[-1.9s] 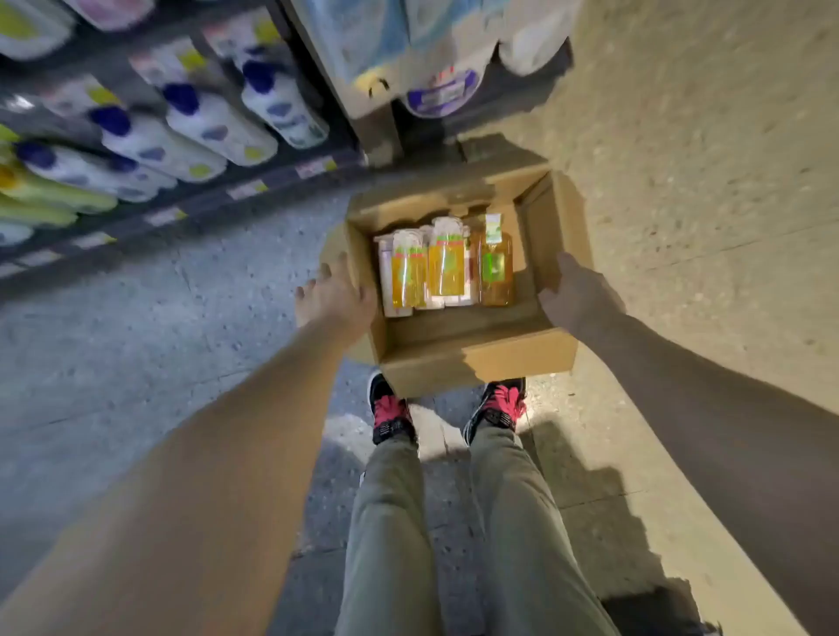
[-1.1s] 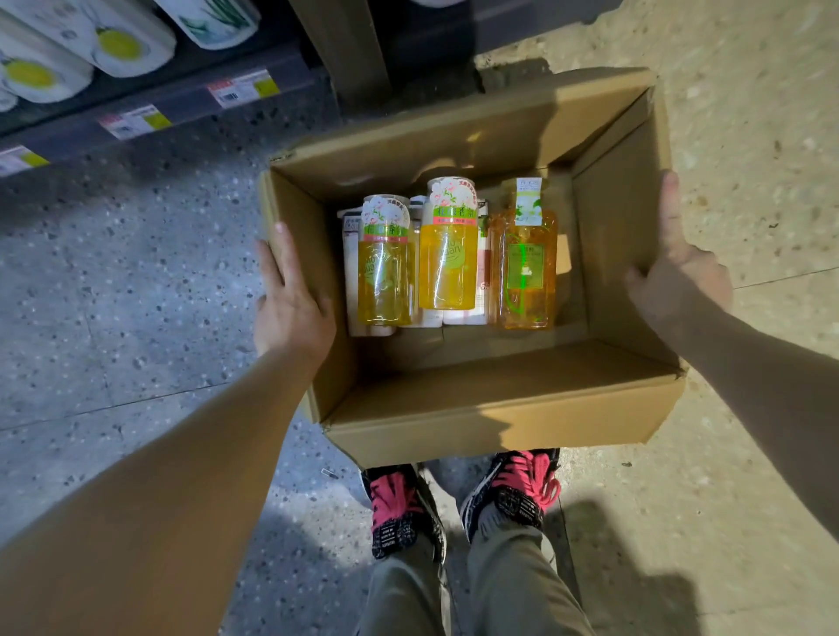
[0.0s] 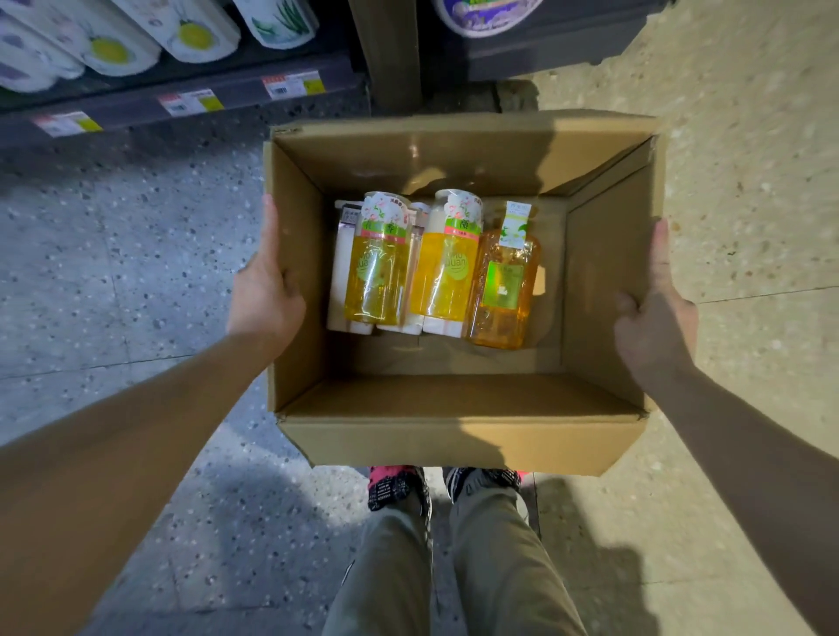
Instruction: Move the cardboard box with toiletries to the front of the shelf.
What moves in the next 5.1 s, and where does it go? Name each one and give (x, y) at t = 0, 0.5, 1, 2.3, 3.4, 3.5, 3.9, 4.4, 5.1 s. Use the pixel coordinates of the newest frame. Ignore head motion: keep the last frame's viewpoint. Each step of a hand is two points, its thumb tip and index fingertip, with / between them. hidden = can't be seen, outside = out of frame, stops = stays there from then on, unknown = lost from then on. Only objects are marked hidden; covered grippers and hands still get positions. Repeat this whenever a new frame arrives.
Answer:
open cardboard box: (461, 288) (261, 502) hidden hidden outside outside outside outside outside
yellow bottle with floral label: (378, 260) outside hidden hidden outside outside outside outside outside
yellow bottle with floral label: (446, 256) (232, 346) hidden hidden outside outside outside outside outside
amber pump bottle: (503, 282) (386, 557) hidden hidden outside outside outside outside outside
left hand: (285, 279)/(259, 193) outside unknown
right hand: (628, 296)/(672, 218) outside unknown

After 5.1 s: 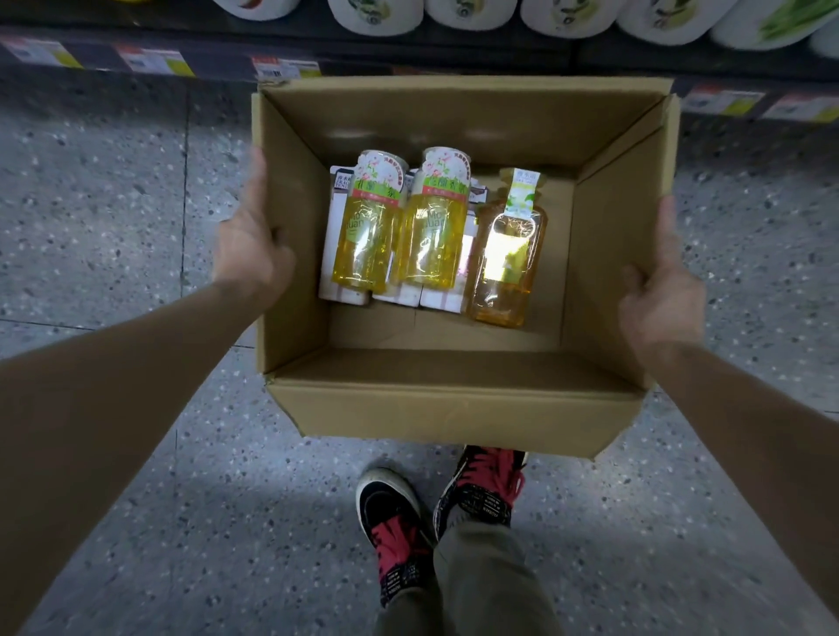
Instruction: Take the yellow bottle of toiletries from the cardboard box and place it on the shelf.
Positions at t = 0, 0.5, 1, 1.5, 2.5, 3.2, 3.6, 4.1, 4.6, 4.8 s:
open cardboard box: (459, 260) (452, 277) (452, 277) (452, 277) (452, 277) (452, 277) (452, 277) hidden hidden hidden
yellow bottle with floral label: (368, 220) (368, 220) (368, 220) (373, 213) (367, 219) outside hidden hidden hidden hidden
yellow bottle with floral label: (435, 218) (435, 220) (435, 220) (435, 218) (434, 224) outside hidden hidden hidden hidden
left hand: (271, 239)/(241, 144) (308, 227)/(287, 170) (372, 235)/(326, 168) (397, 250)/(347, 173) (397, 238)/(331, 171) (247, 9)/outside unknown
right hand: (635, 269)/(681, 194) (588, 262)/(656, 187) (414, 205)/(476, 195) (401, 223)/(478, 214) (401, 228)/(464, 212) (289, 7)/outside unknown

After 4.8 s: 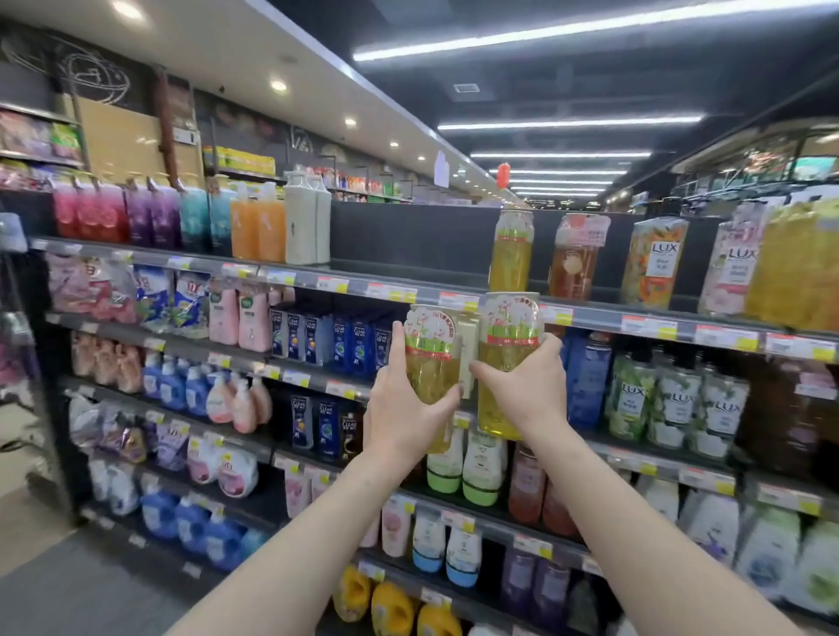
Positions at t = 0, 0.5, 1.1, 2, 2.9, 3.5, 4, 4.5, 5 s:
yellow bottle with floral label: (431, 374) (348, 282) (387, 225) (441, 234) (437, 224) (421, 232) (428, 242) (455, 246) (455, 244)
yellow bottle with floral label: (507, 365) (401, 284) (414, 236) (435, 235) (442, 239) (447, 239) (439, 229) stops
left hand: (464, 383)/(392, 316) (379, 297)/(335, 245) (408, 231)/(378, 196) (460, 238)/(441, 222) (458, 226)/(435, 208) (441, 236)/(418, 215) (449, 249)/(427, 225) (475, 250)/(454, 229) (471, 254)/(447, 228)
right hand: (470, 361)/(531, 337) (398, 290)/(448, 275) (416, 242)/(465, 228) (438, 244)/(478, 234) (447, 246)/(490, 236) (451, 247)/(493, 241) (468, 260)/(483, 251) (471, 248)/(479, 240) (468, 247)/(483, 237)

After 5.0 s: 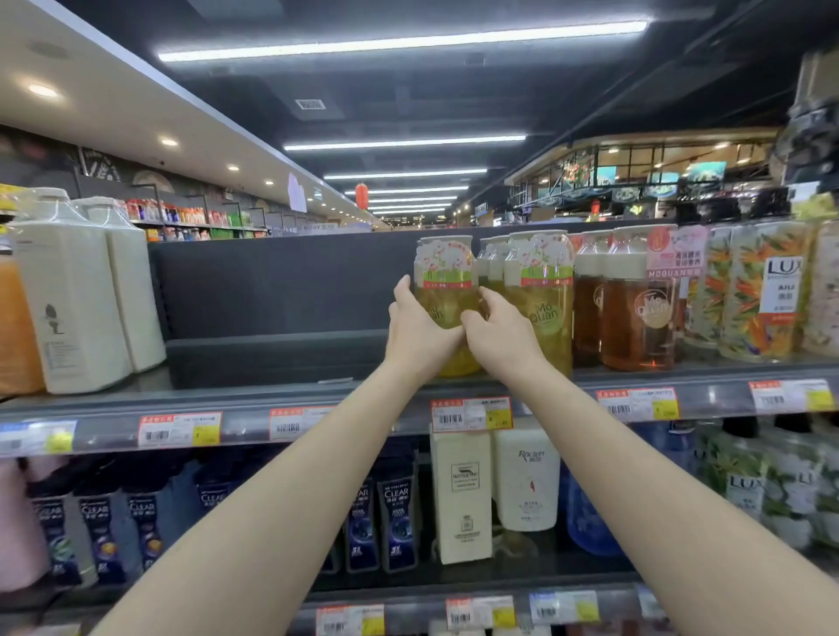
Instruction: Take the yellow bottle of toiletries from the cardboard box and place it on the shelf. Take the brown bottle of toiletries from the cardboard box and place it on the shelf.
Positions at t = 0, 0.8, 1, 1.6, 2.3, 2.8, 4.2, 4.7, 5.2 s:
left hand: (474, 319)/(408, 274) (567, 581)/(533, 491) outside outside outside outside outside unknown
right hand: (473, 309)/(483, 284) (625, 534)/(607, 465) outside unknown

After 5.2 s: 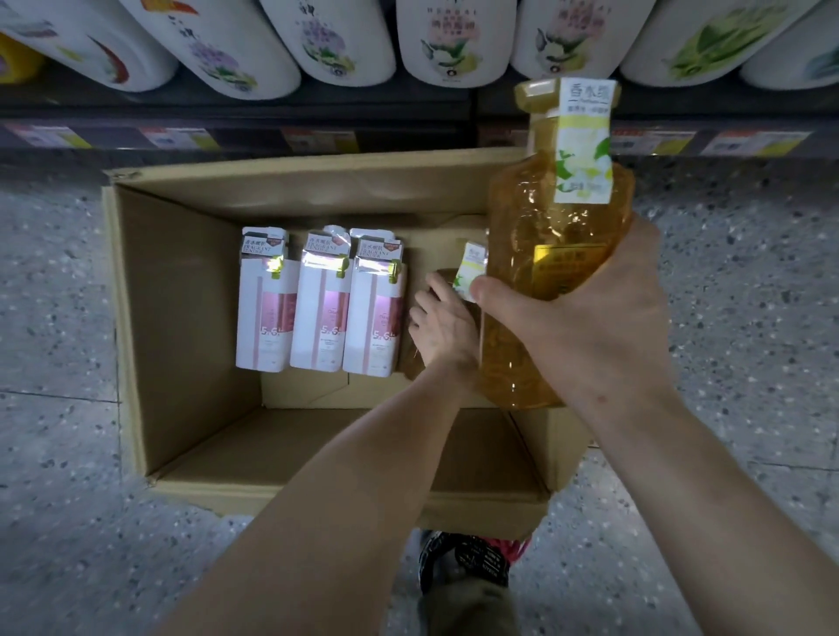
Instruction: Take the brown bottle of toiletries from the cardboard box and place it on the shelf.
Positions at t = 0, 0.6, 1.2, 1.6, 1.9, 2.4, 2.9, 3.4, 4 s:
amber pump bottle: (553, 256) (427, 328) hidden hidden hidden hidden hidden hidden hidden
amber pump bottle: (443, 321) (216, 285) hidden hidden hidden hidden hidden hidden hidden
left hand: (473, 301)/(428, 272) (290, 290)/(121, 197) unknown
right hand: (479, 274)/(602, 202) (324, 339)/(502, 257) unknown

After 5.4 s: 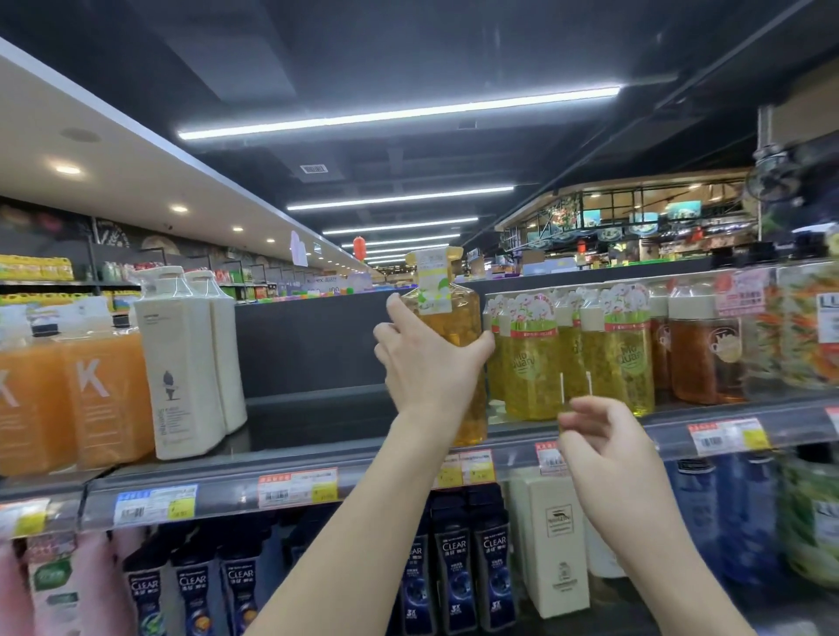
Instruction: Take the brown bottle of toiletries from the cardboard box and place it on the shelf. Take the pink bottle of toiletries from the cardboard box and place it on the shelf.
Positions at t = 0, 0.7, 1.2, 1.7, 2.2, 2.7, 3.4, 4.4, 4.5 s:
left hand: (491, 332)/(397, 294) (492, 334)/(414, 311) (498, 370)/(408, 345) (509, 371)/(406, 347) (479, 450)/(437, 406) outside outside outside outside
right hand: (563, 432)/(564, 402) (566, 429)/(582, 360) (561, 445)/(563, 381) (549, 410)/(552, 346) (561, 468)/(556, 408) outside unknown

